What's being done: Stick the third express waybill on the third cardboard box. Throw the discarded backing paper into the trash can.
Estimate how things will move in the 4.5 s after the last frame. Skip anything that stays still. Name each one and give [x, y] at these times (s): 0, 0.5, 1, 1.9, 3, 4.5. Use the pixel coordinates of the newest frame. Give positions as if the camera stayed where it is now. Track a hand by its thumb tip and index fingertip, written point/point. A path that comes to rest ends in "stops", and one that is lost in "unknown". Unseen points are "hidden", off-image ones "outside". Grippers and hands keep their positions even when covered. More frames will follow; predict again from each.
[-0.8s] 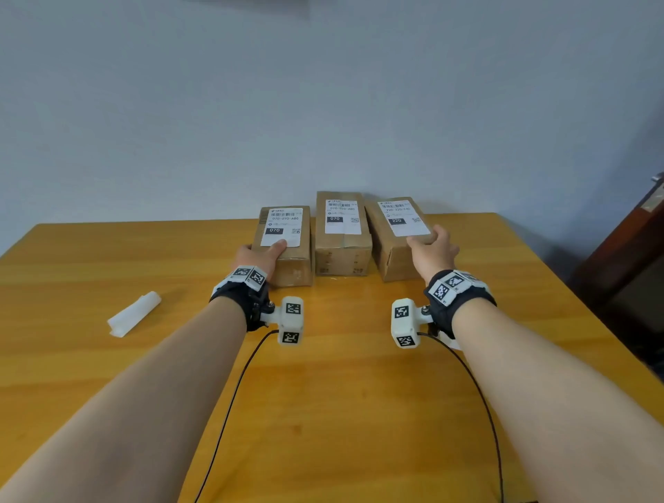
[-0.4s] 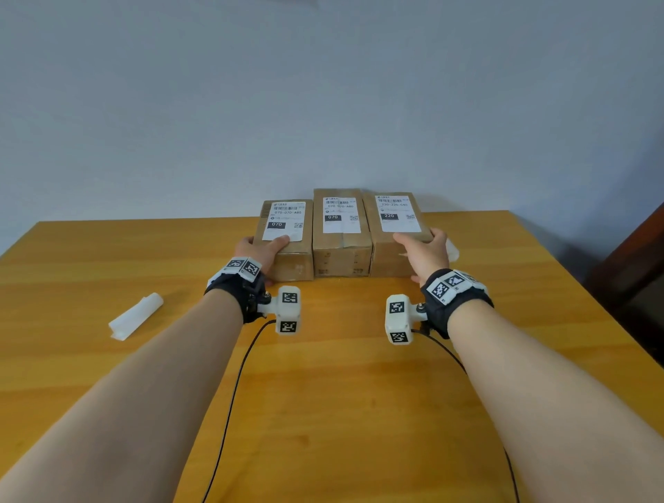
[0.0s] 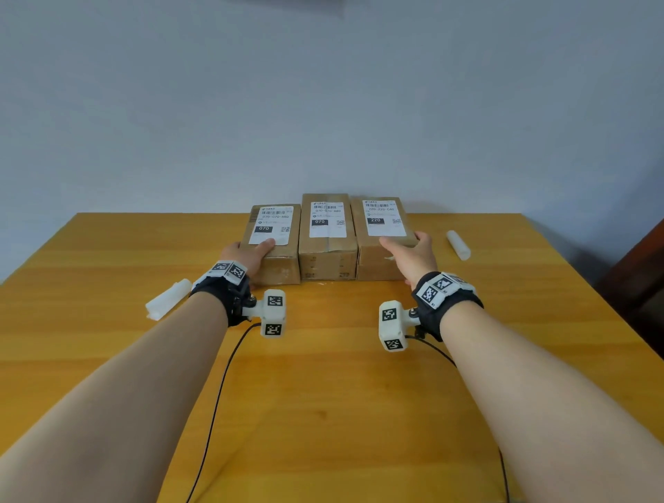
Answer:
curled white backing paper: [168, 299] [168, 299] [168, 299] [168, 299] [245, 299] hidden
rolled white backing paper: [459, 245] [459, 245] [459, 245] [459, 245] [347, 294] [560, 385]
left hand: [273, 238]/[252, 250] [201, 298]/[188, 297] [269, 316]/[263, 319] [361, 207]/[369, 217] [247, 295]/[236, 305] [504, 324]/[524, 323]
right hand: [387, 239]/[413, 234] [430, 308]/[449, 308] [440, 306]/[437, 310] [448, 258]/[447, 239] [353, 274]/[344, 276] [513, 335]/[546, 362]

